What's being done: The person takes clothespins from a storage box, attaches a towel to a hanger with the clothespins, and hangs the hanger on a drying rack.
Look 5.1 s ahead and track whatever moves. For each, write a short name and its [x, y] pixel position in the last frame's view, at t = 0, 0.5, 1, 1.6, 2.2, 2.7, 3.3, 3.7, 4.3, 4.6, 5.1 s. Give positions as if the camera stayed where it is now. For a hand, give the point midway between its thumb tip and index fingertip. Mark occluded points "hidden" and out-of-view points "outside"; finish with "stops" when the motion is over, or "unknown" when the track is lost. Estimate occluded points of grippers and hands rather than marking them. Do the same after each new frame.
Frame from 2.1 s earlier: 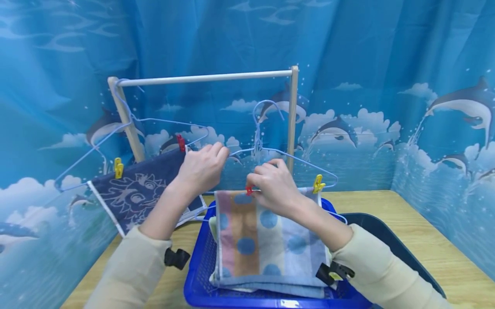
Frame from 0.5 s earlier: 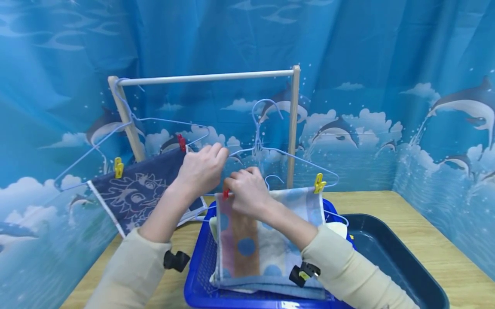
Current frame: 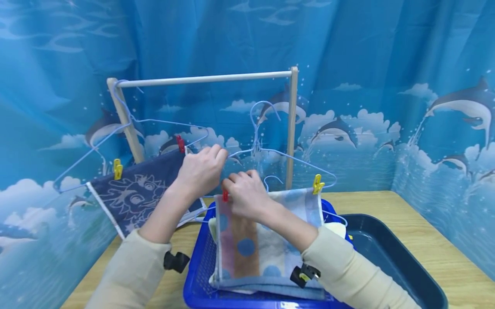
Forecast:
polka-dot striped towel: [266, 239] [266, 239] [266, 237] [257, 228] [237, 213] [220, 209] [203, 206] [188, 204] [171, 198] [165, 185] [166, 183]
light blue wire hanger: [256, 151] [253, 149] [245, 144] [227, 134] [197, 122] [171, 122] [150, 120] [139, 121] [129, 118] [128, 110] [137, 111]
red clothespin: [225, 194] [223, 192] [218, 190] [202, 184] [179, 176] [158, 177] [141, 175] [129, 176] [116, 170] [117, 164] [122, 164]
yellow clothespin: [317, 184] [315, 181] [313, 172] [298, 165] [275, 147] [249, 141] [229, 136] [215, 139] [198, 136] [194, 128] [199, 131]
left hand: [220, 163] [216, 160] [210, 156] [187, 148] [158, 139] [135, 140] [114, 143] [105, 146] [96, 137] [95, 132] [104, 134]
right hand: [228, 197] [232, 196] [269, 192] [321, 160] [296, 150] [284, 146] stops

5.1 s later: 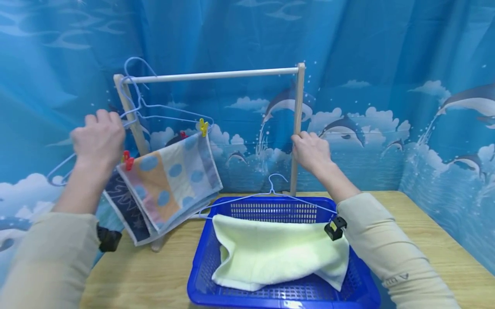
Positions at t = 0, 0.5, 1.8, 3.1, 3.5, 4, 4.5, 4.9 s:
polka-dot striped towel: [170, 180] [180, 176] [186, 187] [176, 184] stops
light blue wire hanger: [142, 108] [148, 103] [158, 119] stops
red clothespin: [128, 160] [137, 156] hidden [142, 164] stops
yellow clothespin: [203, 128] [210, 121] [212, 137] stops
left hand: [109, 130] [118, 124] [155, 141] [240, 183] [248, 191] [245, 199] [243, 200] [242, 195]
right hand: [291, 141] [292, 141] [292, 146] [324, 190] [336, 219] [343, 250] stops

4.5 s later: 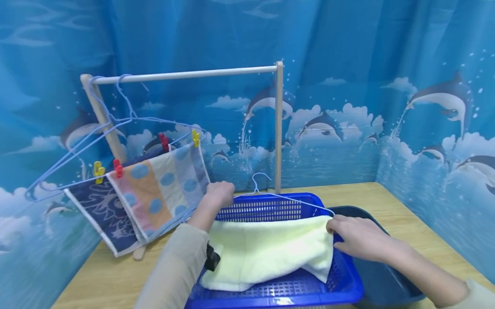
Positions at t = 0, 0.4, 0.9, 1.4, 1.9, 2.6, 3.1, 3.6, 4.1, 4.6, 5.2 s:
pale yellow towel: [267, 250] [267, 250] [264, 243] [261, 227] [251, 208] [251, 210] stops
light blue wire hanger: [257, 193] [257, 186] [257, 173] [246, 157] [240, 147] stops
left hand: [228, 200] [226, 195] [225, 183] [211, 172] [205, 162] [204, 164] [204, 165] stops
right hand: [330, 242] [330, 242] [330, 241] [329, 237] [330, 235] [337, 220] [341, 223] [330, 227] [326, 225] [327, 231] [329, 232]

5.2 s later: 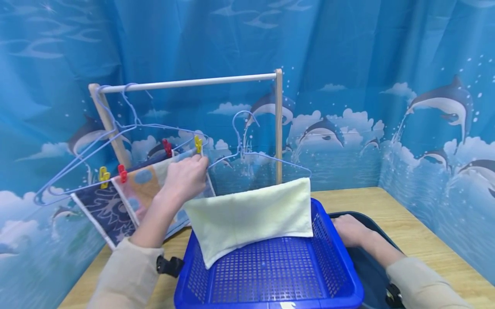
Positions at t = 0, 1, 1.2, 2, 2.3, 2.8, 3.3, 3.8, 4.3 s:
yellow clothespin: hidden hidden hidden [342, 199] [346, 187] [336, 178] [317, 180] [313, 182] [311, 186]
right hand: [330, 236] [330, 225] [331, 221] [338, 196] [343, 185] [335, 178] [322, 180] [318, 182] [316, 188]

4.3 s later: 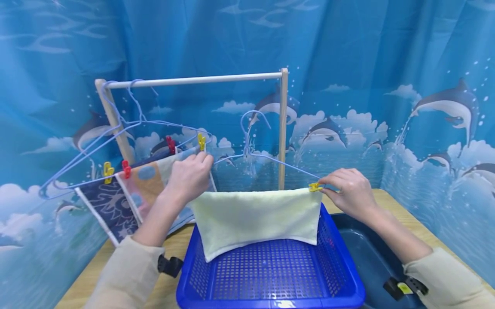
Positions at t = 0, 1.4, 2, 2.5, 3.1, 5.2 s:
right hand: [320, 188] [318, 186] [316, 186] [329, 185] [345, 220] unknown

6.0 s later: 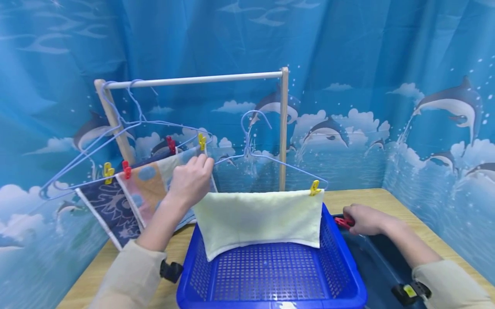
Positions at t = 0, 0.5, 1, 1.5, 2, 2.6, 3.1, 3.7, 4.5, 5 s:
pale yellow towel: [258, 219] [258, 220] [257, 218] [255, 214] [253, 217] [250, 223] stops
yellow clothespin: [314, 188] [314, 188] [312, 184] [309, 177] [307, 176] [305, 176] stops
red clothespin: [343, 222] [345, 216] [347, 203] [321, 193] [264, 187] [231, 195] [218, 192] [214, 193] stops
right hand: [349, 229] [349, 220] [349, 207] [323, 195] [265, 189] [230, 194] [218, 195] [213, 194] [212, 196] [223, 194]

